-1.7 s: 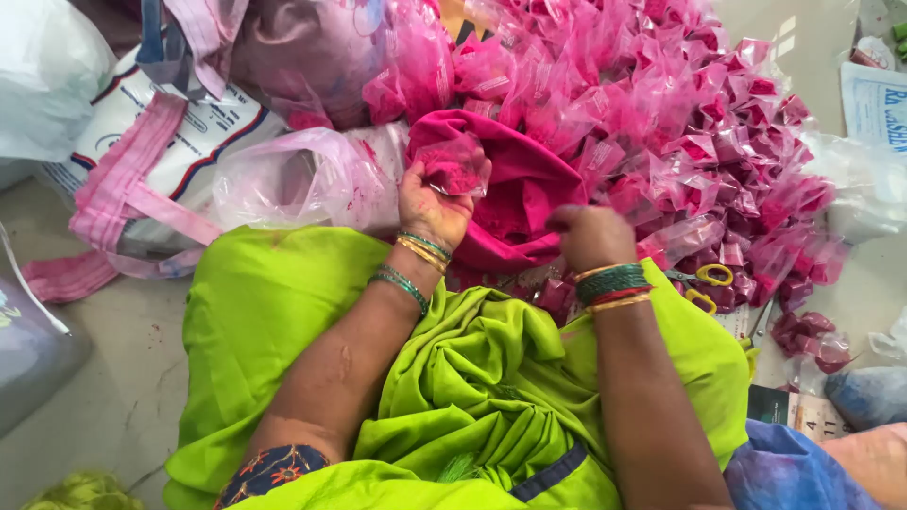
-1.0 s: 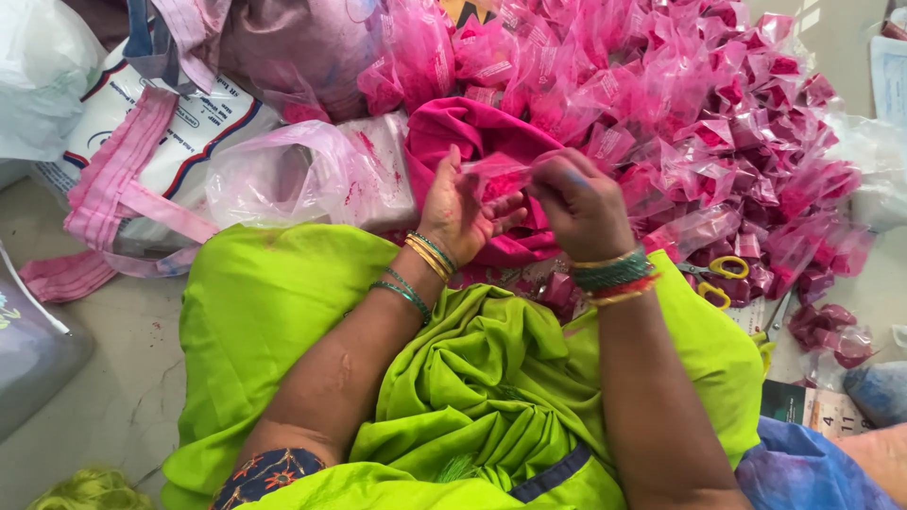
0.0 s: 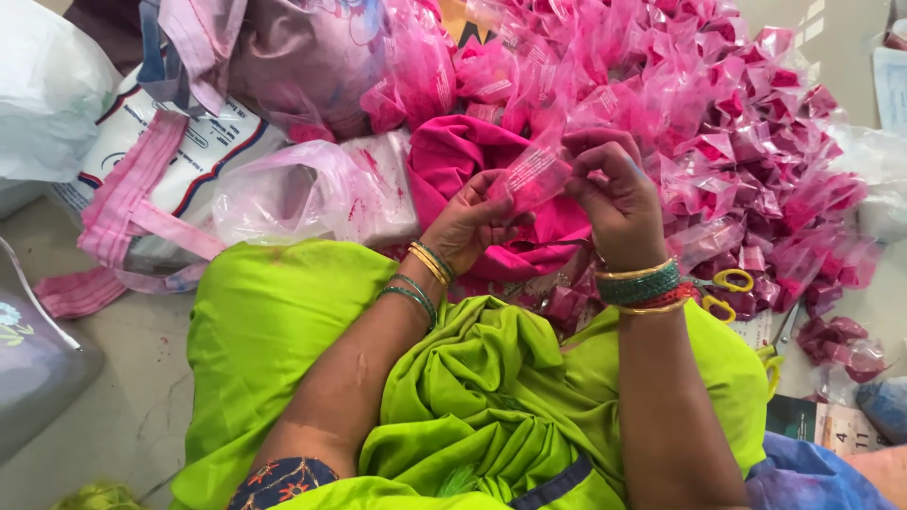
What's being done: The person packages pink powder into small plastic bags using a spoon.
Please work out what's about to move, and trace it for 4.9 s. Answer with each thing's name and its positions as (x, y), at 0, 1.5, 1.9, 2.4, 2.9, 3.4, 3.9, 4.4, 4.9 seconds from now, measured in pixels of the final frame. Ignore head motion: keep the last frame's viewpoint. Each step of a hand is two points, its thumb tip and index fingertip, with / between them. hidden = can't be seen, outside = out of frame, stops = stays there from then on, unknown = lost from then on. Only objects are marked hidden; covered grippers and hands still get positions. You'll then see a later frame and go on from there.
small clear plastic bag of pink powder: (530, 178) (540, 78) outside hidden hidden hidden hidden hidden hidden
left hand: (502, 199)/(507, 173) (496, 175)/(511, 171) (499, 182)/(515, 173) (506, 176)/(523, 157) (261, 174)/(260, 174) (338, 168)/(335, 165) (333, 184)/(328, 178) (322, 175)/(316, 166) (395, 163)/(384, 135)
right hand: (565, 179)/(570, 170) (567, 70)/(565, 65) outside (550, 0)/outside (575, 185)/(576, 175) (544, 227)/(562, 203) (538, 184)/(557, 178) (550, 192)/(554, 180) (557, 212)/(567, 204)

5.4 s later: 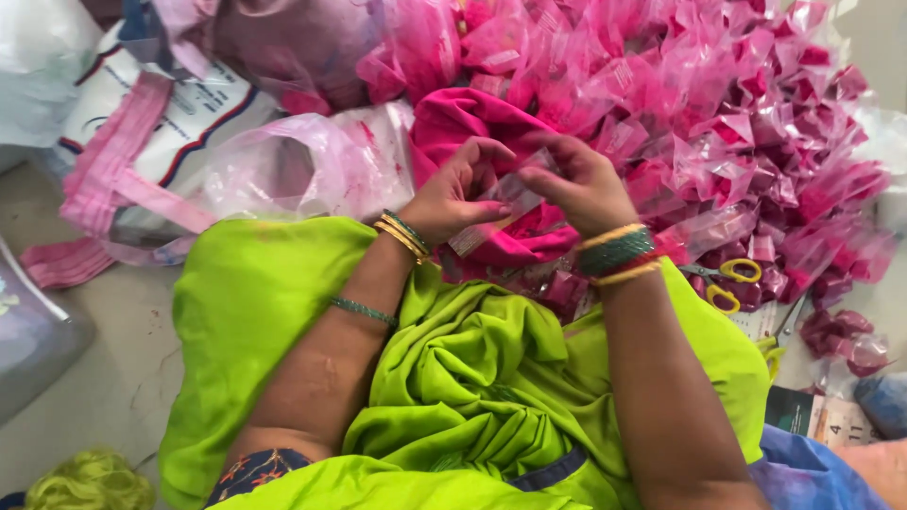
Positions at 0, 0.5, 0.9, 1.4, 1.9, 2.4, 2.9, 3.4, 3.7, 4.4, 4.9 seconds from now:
small clear plastic bag for pink powder: (499, 210) (521, 164) (496, 188) (469, 206) (482, 196) (515, 135) (463, 177) (441, 180) (445, 175) (461, 174) (464, 175)
small metal spoon: hidden hidden hidden hidden hidden hidden (592, 223) (592, 223) (592, 223) (576, 224) (574, 205)
left hand: (506, 209)/(508, 159) (485, 172)/(488, 169) (493, 171)/(480, 178) (491, 164)/(477, 171) (497, 160)/(481, 166) (514, 162)/(471, 119) (446, 146)/(433, 104) (408, 137)/(415, 127) (401, 127)/(422, 134) (405, 126)/(437, 136) (410, 127)/(442, 138)
right hand: (541, 159)/(534, 146) (570, 139)/(570, 137) (525, 180)/(491, 150) (506, 226)/(498, 206) (504, 227)/(504, 197) (501, 223)/(496, 167) (500, 240)/(453, 186) (503, 258)/(461, 221) (622, 194)/(638, 181) (592, 208)/(588, 199) (588, 197)/(583, 189)

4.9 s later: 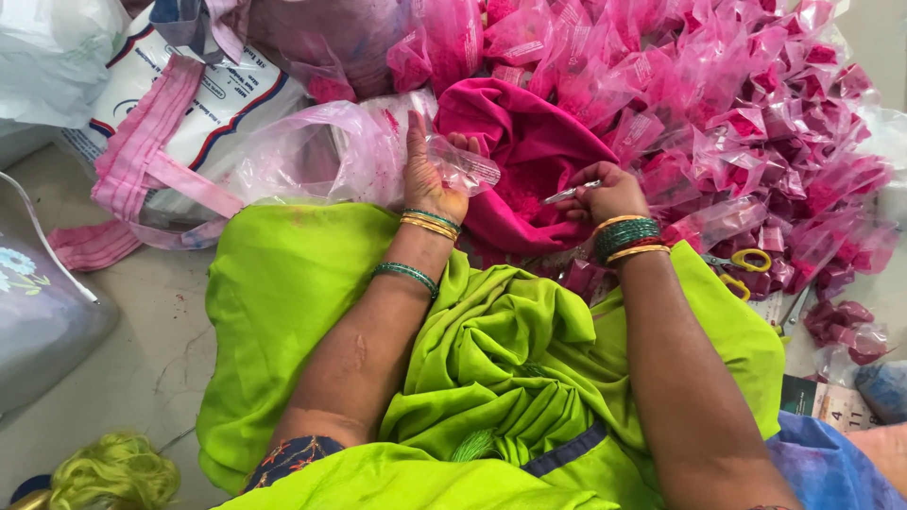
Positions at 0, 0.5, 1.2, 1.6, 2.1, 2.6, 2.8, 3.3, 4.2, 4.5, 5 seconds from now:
small clear plastic bag for pink powder: (461, 166) (453, 158) stops
small metal spoon: (567, 194) (562, 160) (560, 157) (559, 155) (550, 177) (534, 190) (536, 187) (546, 176) (534, 132) (551, 173) (544, 200)
left hand: (409, 118)/(438, 130) (397, 120)/(431, 133) (393, 123)/(431, 136) (388, 119)/(415, 123) (393, 117)/(413, 127) (396, 116)/(399, 151) (399, 115)/(396, 144) (399, 113)/(395, 142) (390, 116)/(398, 140) (399, 122)/(401, 140) (402, 120)/(399, 156)
right hand: (579, 190)/(575, 182) (597, 154)/(598, 143) (489, 199)/(466, 179) (599, 158)/(598, 144) (568, 178)/(566, 168) (559, 191)/(554, 180) (564, 189)/(560, 178) (588, 180)/(583, 168) (590, 163)/(577, 136) (578, 171)/(566, 162) (573, 197)/(566, 188)

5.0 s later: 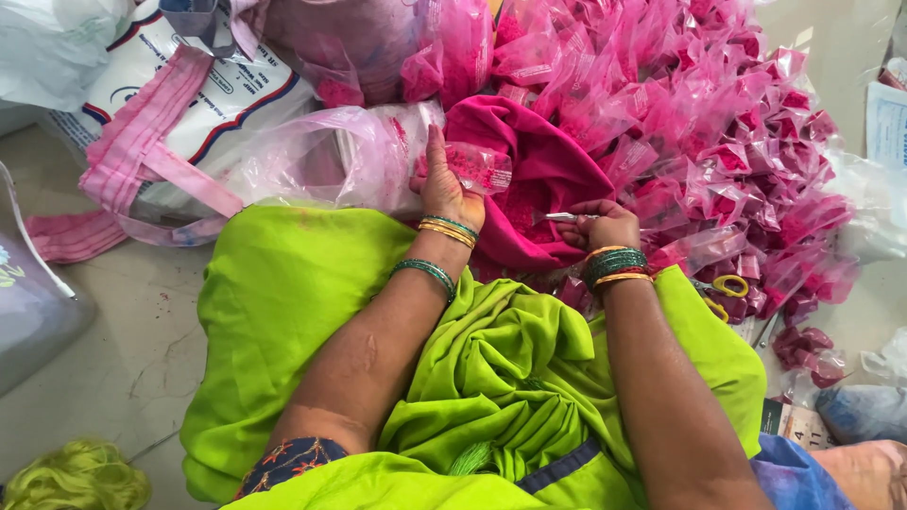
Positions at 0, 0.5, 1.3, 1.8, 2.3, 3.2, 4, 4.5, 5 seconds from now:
small clear plastic bag for pink powder: (469, 167) (470, 167) (465, 164) (455, 154) (458, 157) (453, 155) (444, 153) (439, 140) (435, 141)
small metal spoon: (561, 217) (555, 212) (516, 168) (578, 182) (566, 191) (562, 196) (560, 152) (573, 189) (547, 212)
left hand: (431, 130)/(415, 164) (435, 129)/(415, 171) (432, 131)/(431, 140) (429, 126)/(432, 134) (436, 131)/(436, 135) (432, 131)/(440, 132) (413, 135)/(439, 132) (445, 128)/(447, 140) (464, 161)/(435, 152)
right hand: (582, 215)/(576, 207) (582, 214)/(575, 204) (548, 177)/(542, 160) (601, 183)/(596, 171) (574, 191)/(574, 182) (590, 206)/(585, 194) (584, 175)/(580, 158) (588, 191)/(585, 181) (567, 213)/(558, 202)

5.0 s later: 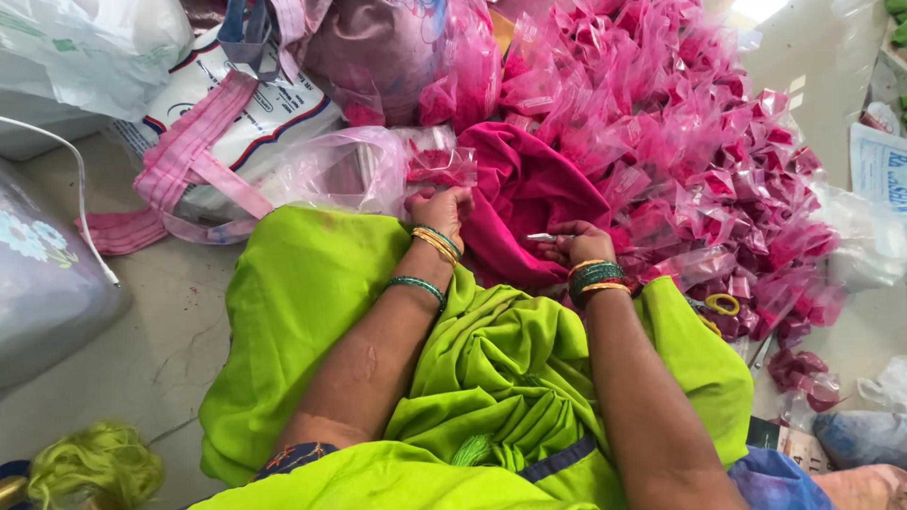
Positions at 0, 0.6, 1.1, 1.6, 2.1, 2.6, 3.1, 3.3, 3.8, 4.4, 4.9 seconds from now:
small clear plastic bag for pink powder: (441, 167) (430, 151) (535, 183) (536, 176) (524, 170) (530, 203) (540, 197) (537, 199) (543, 203) (540, 220) (558, 202)
small metal spoon: (544, 237) (556, 224) (612, 196) (564, 186) (560, 241) stops
left hand: (467, 186)/(440, 178) (452, 165)/(453, 163) (515, 199)/(521, 192) (512, 190)/(526, 178) (517, 181)/(514, 175) (496, 176)/(493, 167) (499, 191)/(507, 194) (493, 191)/(494, 190) (493, 195)/(494, 194) (502, 207)/(505, 211) (517, 213)/(525, 205)
right hand: (563, 236)/(555, 227) (581, 229)/(576, 218) (650, 209)/(645, 195) (596, 210)/(570, 184) (562, 234)/(567, 206) (564, 216)/(565, 211) (577, 216)/(578, 208) (580, 218)/(577, 207) (576, 212)/(568, 211) (580, 191)/(583, 187) (620, 182)/(623, 167)

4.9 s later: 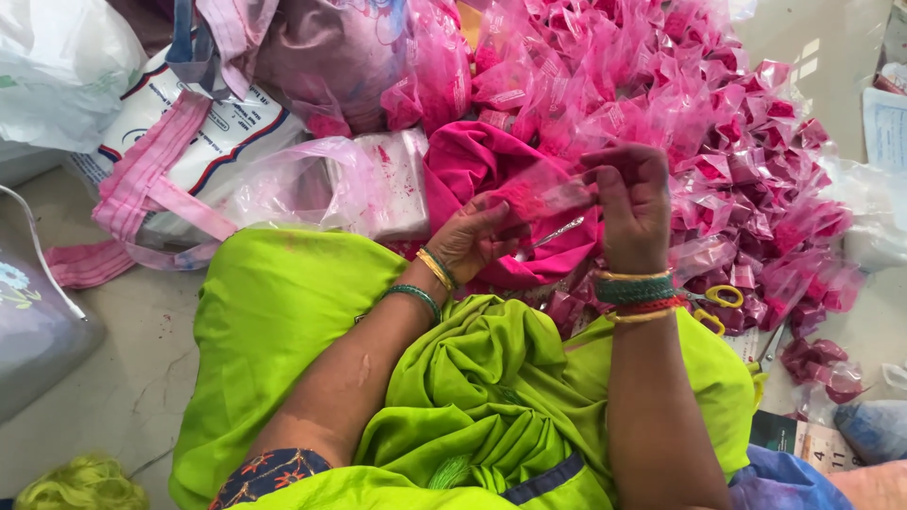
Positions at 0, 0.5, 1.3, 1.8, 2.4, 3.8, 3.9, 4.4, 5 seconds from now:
small clear plastic bag for pink powder: (541, 194) (532, 200) (530, 205) (538, 228) (567, 95) hidden hidden hidden hidden
left hand: (502, 207)/(511, 198) (487, 191)/(514, 189) (524, 240)/(537, 203) (525, 230)/(531, 230) (513, 206)/(524, 202) (529, 220)/(545, 217) (533, 216)/(548, 218) (293, 144)/(290, 144) (336, 154)/(324, 156)
right hand: (602, 169)/(604, 154) (556, 212)/(556, 198) (564, 206)/(563, 192) (536, 240)/(557, 173) (599, 81)/(595, 58) outside (569, 20)/(545, 11) (631, 190)/(617, 174) (538, 206)/(580, 189)

